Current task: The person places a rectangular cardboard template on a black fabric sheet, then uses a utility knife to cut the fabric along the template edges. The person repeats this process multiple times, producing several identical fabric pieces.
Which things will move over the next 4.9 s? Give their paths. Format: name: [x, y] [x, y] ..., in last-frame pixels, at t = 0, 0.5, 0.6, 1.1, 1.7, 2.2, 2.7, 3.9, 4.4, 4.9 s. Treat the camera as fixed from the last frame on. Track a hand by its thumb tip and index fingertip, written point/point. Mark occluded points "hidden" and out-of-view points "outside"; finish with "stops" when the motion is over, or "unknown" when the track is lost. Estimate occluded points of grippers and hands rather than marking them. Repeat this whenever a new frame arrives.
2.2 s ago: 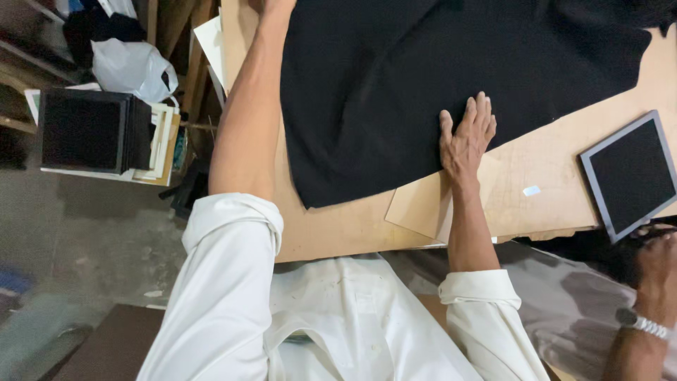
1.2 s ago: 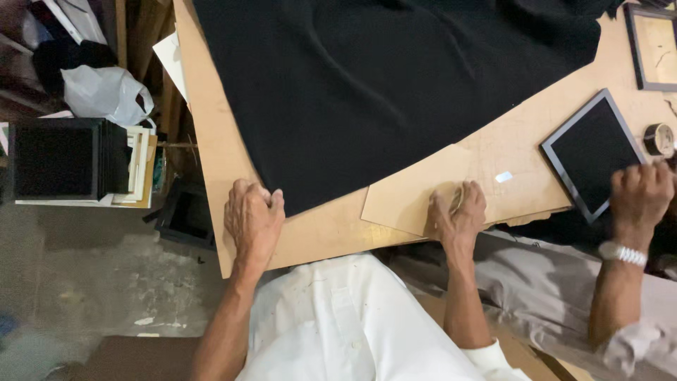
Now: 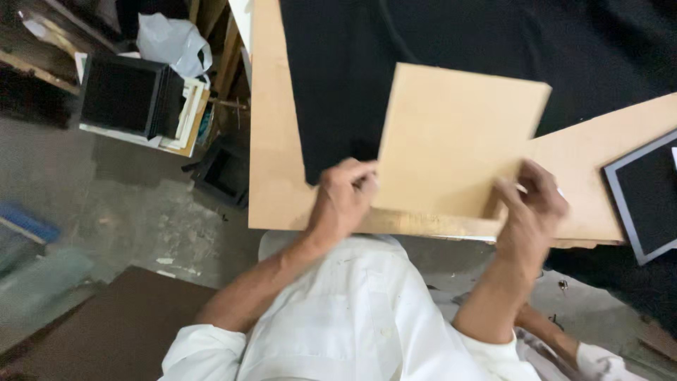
tan rectangular cardboard template: [458, 143] [362, 113] [362, 113] [359, 120] [344, 116] stops
small metal cutter blade: [562, 194] [562, 194] [562, 194] [562, 194] [562, 194] hidden hidden [542, 199] hidden hidden
left hand: [373, 179]/[377, 167] [305, 155]/[308, 151] [304, 155]/[307, 152] [301, 157]/[303, 155] [290, 137]/[277, 120] [312, 35]/[308, 7] [300, 38]/[297, 11] [329, 158]/[324, 129] [357, 139]/[361, 111] unknown
right hand: [496, 184]/[514, 163] [409, 134]/[411, 111] [407, 134]/[410, 111] [406, 138]/[412, 118] [459, 100]/[469, 85] outside outside [532, 208]/[535, 197] [517, 199]/[526, 193] [520, 193]/[525, 189]

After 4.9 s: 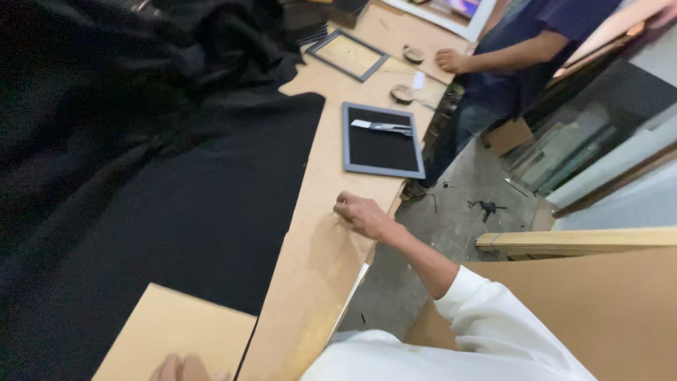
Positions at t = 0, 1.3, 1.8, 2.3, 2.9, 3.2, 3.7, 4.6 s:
small metal cutter blade: hidden [250, 242] [218, 280] outside outside outside outside hidden
right hand: [342, 219]/[342, 214] [266, 240]/[263, 236] [236, 270]/[231, 258] [102, 349]/[95, 353] outside outside outside outside

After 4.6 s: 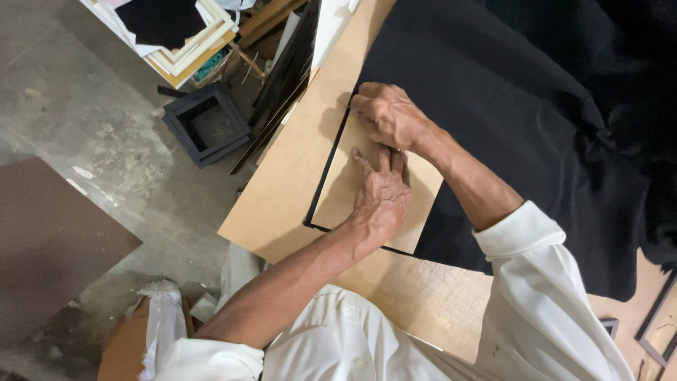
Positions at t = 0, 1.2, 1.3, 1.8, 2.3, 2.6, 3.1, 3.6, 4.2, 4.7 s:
small metal cutter blade: hidden [446, 148] [446, 149] [484, 131] [457, 153] [454, 152] [449, 157] [401, 261] [405, 242] [407, 176]
left hand: [398, 200]/[398, 160] [394, 217]/[398, 149] [394, 218]/[398, 150] [393, 219]/[397, 152] [388, 239]/[427, 167] [388, 241]/[428, 167] [386, 238]/[426, 168] [381, 239]/[421, 167] [405, 233]/[391, 211] [366, 102]/[342, 94]
right hand: [365, 115]/[355, 107] [466, 152]/[465, 158] [469, 153]/[472, 163] [484, 147]/[485, 144] [455, 162]/[458, 157] [451, 162]/[453, 159] [447, 168]/[448, 168] [399, 273]/[402, 263] [400, 244]/[406, 244] [401, 184]/[402, 184]

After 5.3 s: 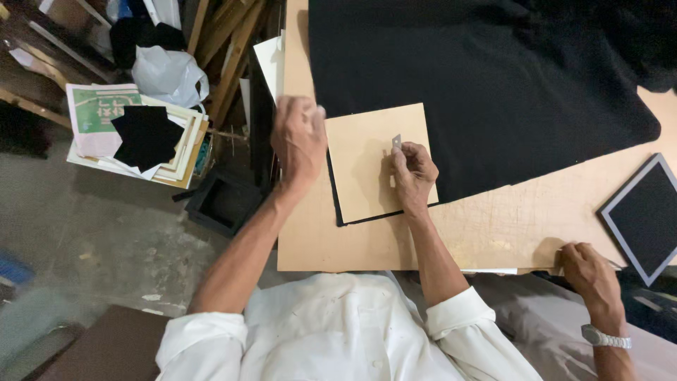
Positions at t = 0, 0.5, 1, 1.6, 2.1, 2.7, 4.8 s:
large black fabric sheet: [492, 85] [492, 85] [492, 85] [492, 85] [492, 85] [492, 85] [546, 84]
small metal cutter blade: [397, 142] [368, 158] [362, 107] [367, 111] hidden hidden outside
left hand: [319, 117]/[313, 116] [364, 159]/[372, 164] [357, 109]/[358, 106] [362, 110]/[359, 111] [355, 111]/[356, 115] [351, 114]/[354, 117] outside
right hand: [396, 150]/[398, 148] [372, 183]/[371, 166] [380, 136]/[386, 128] [370, 139]/[380, 129] [370, 138]/[380, 127] [367, 139]/[379, 129] [392, 144]/[395, 131]

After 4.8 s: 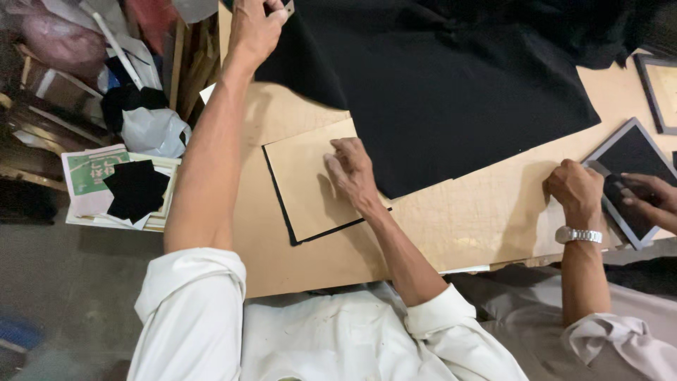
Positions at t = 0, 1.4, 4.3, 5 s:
tan rectangular cardboard template: [320, 180] [320, 180] [294, 198] [450, 216]
large black fabric sheet: [444, 79] [438, 85] [438, 85] [433, 59]
small metal cutter blade: [289, 7] hidden [420, 209] [420, 209]
left hand: [286, 4]/[281, 5] [338, 244]/[337, 240] [262, 250]/[250, 235] [287, 43]/[246, 50]
right hand: [329, 158]/[332, 145] [345, 238]/[340, 236] [513, 12]/[511, 16] [498, 237]/[501, 229]

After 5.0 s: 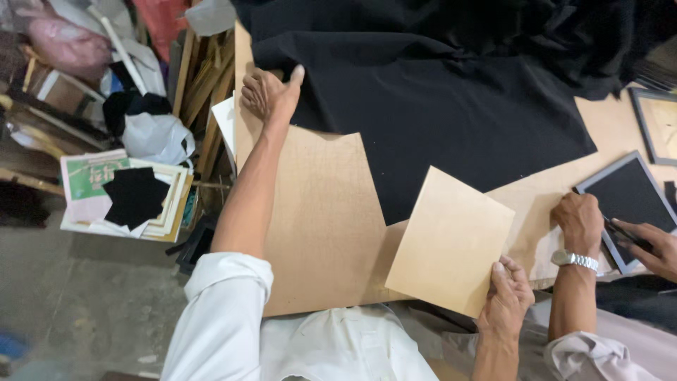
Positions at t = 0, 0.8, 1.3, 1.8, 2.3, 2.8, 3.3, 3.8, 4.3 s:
tan rectangular cardboard template: [451, 241] [465, 267] [405, 172] [341, 152] stops
large black fabric sheet: [439, 90] [392, 103] [388, 111] stops
left hand: [297, 68]/[256, 72] [204, 25]/[139, 1] [296, 203]/[279, 191] [293, 191]/[294, 178] stops
right hand: [498, 265]/[501, 257] [508, 287]/[509, 280] [457, 178]/[456, 174] [392, 141]/[390, 139] [387, 162]/[391, 145] [389, 166]/[392, 151] stops

